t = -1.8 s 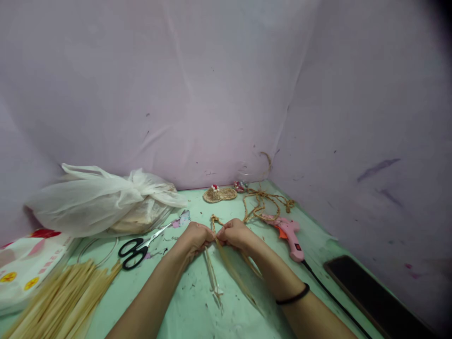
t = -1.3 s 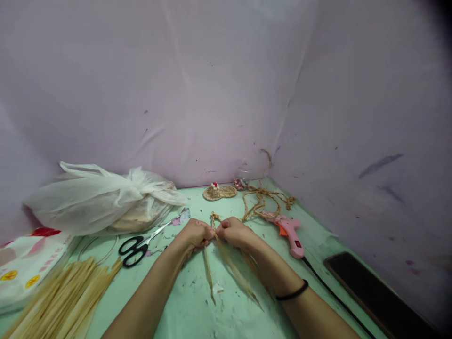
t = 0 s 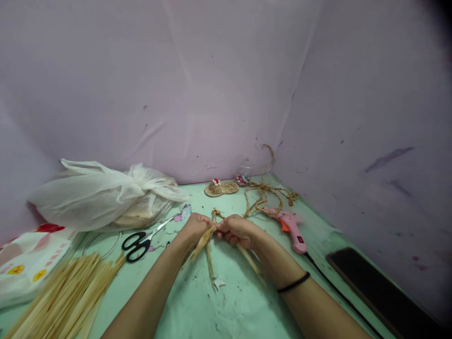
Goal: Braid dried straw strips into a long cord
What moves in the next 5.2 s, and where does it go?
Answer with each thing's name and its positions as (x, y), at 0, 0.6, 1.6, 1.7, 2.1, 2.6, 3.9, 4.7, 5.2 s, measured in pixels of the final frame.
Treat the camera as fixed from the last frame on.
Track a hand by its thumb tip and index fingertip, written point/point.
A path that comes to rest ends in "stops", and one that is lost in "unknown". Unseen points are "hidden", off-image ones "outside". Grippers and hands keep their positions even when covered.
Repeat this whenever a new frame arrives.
left hand: (214, 229)/(216, 233) (213, 233)/(213, 233) (240, 255)/(242, 251) (228, 238)/(229, 240) (220, 228)/(225, 234) (219, 231)/(224, 232) (217, 236)/(218, 237) (219, 234)/(218, 236) (214, 244)/(213, 244)
right hand: (218, 229)/(220, 232) (219, 231)/(219, 231) (220, 231)/(223, 232) (222, 231)/(225, 232) (222, 231)/(223, 232) (222, 229)/(223, 232) (218, 241)/(222, 242) (220, 235)/(220, 235) (222, 236)/(223, 235)

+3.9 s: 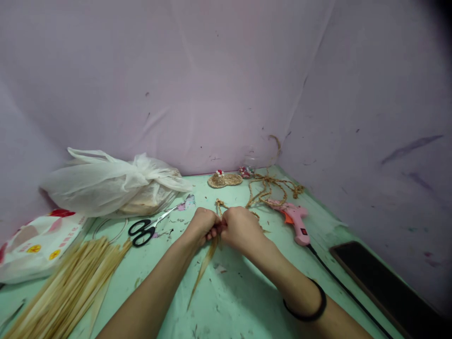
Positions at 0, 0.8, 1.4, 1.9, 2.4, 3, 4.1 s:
left hand: (219, 225)/(220, 226) (221, 224)/(220, 225) (216, 233)/(215, 232) (234, 240)/(235, 236) (225, 222)/(228, 228) (221, 224)/(220, 227) (219, 224)/(215, 224)
right hand: (220, 230)/(224, 231) (222, 225)/(222, 224) (223, 225)/(225, 225) (227, 227)/(228, 224) (227, 226)/(225, 226) (226, 223)/(225, 224) (224, 218)/(223, 218)

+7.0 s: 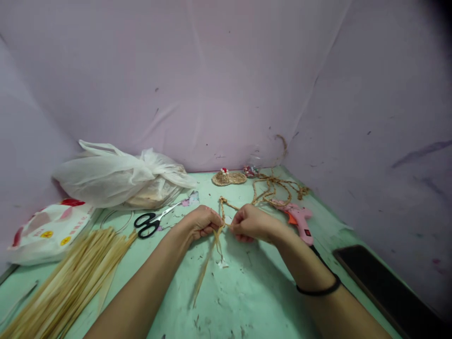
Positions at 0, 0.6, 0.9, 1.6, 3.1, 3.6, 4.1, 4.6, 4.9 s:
single dried straw strip: hidden hidden hidden hidden hidden (204, 278) (203, 265) stops
left hand: (223, 224)/(219, 223) (220, 225)/(217, 224) (219, 229)/(218, 228) (171, 200)/(169, 203) unknown
right hand: (233, 234)/(235, 237) (228, 222)/(228, 230) (226, 224)/(228, 225) (224, 225)/(224, 226) (226, 227)/(231, 228) (226, 225)/(227, 226) stops

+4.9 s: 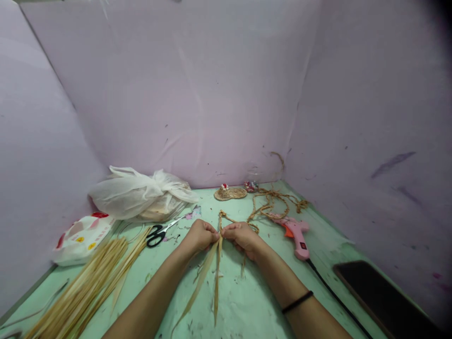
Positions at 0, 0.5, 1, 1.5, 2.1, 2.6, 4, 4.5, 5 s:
single dried straw strip: (201, 276) (207, 278) (213, 277) (229, 277) (246, 270) (246, 265) hidden hidden hidden
left hand: (220, 236)/(218, 241) (219, 238)/(217, 242) (217, 238)/(214, 237) (219, 237)/(216, 237) (224, 236)/(221, 241) (221, 240)/(216, 242) (215, 239)/(211, 239) (211, 243)/(210, 244) (220, 240)/(218, 243)

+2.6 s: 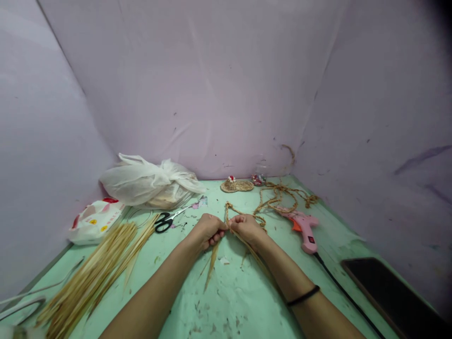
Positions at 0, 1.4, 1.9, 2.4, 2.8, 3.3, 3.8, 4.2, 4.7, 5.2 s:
left hand: (227, 229)/(222, 231) (222, 228)/(217, 228) (218, 232)/(217, 233) (227, 229)/(225, 231) (227, 229)/(226, 232) (225, 233)/(220, 229) (223, 232)/(217, 230) (224, 231)/(218, 229) (221, 234)/(219, 236) (232, 236)/(230, 237)

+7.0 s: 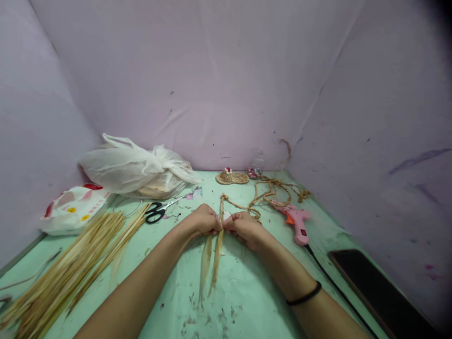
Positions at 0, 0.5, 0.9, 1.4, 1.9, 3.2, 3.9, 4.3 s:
left hand: (220, 228)/(219, 230) (228, 242)/(228, 236) (226, 224)/(227, 230) (224, 230)/(222, 232) (219, 230)/(216, 231) (227, 240)/(225, 243) (222, 235)/(220, 237) (219, 231)/(214, 233)
right hand: (224, 227)/(228, 230) (227, 229)/(228, 227) (224, 228)/(225, 225) (231, 231)/(229, 230) (225, 238)/(225, 240) (226, 232)/(228, 231) (227, 233)/(226, 235) (225, 238)/(223, 242)

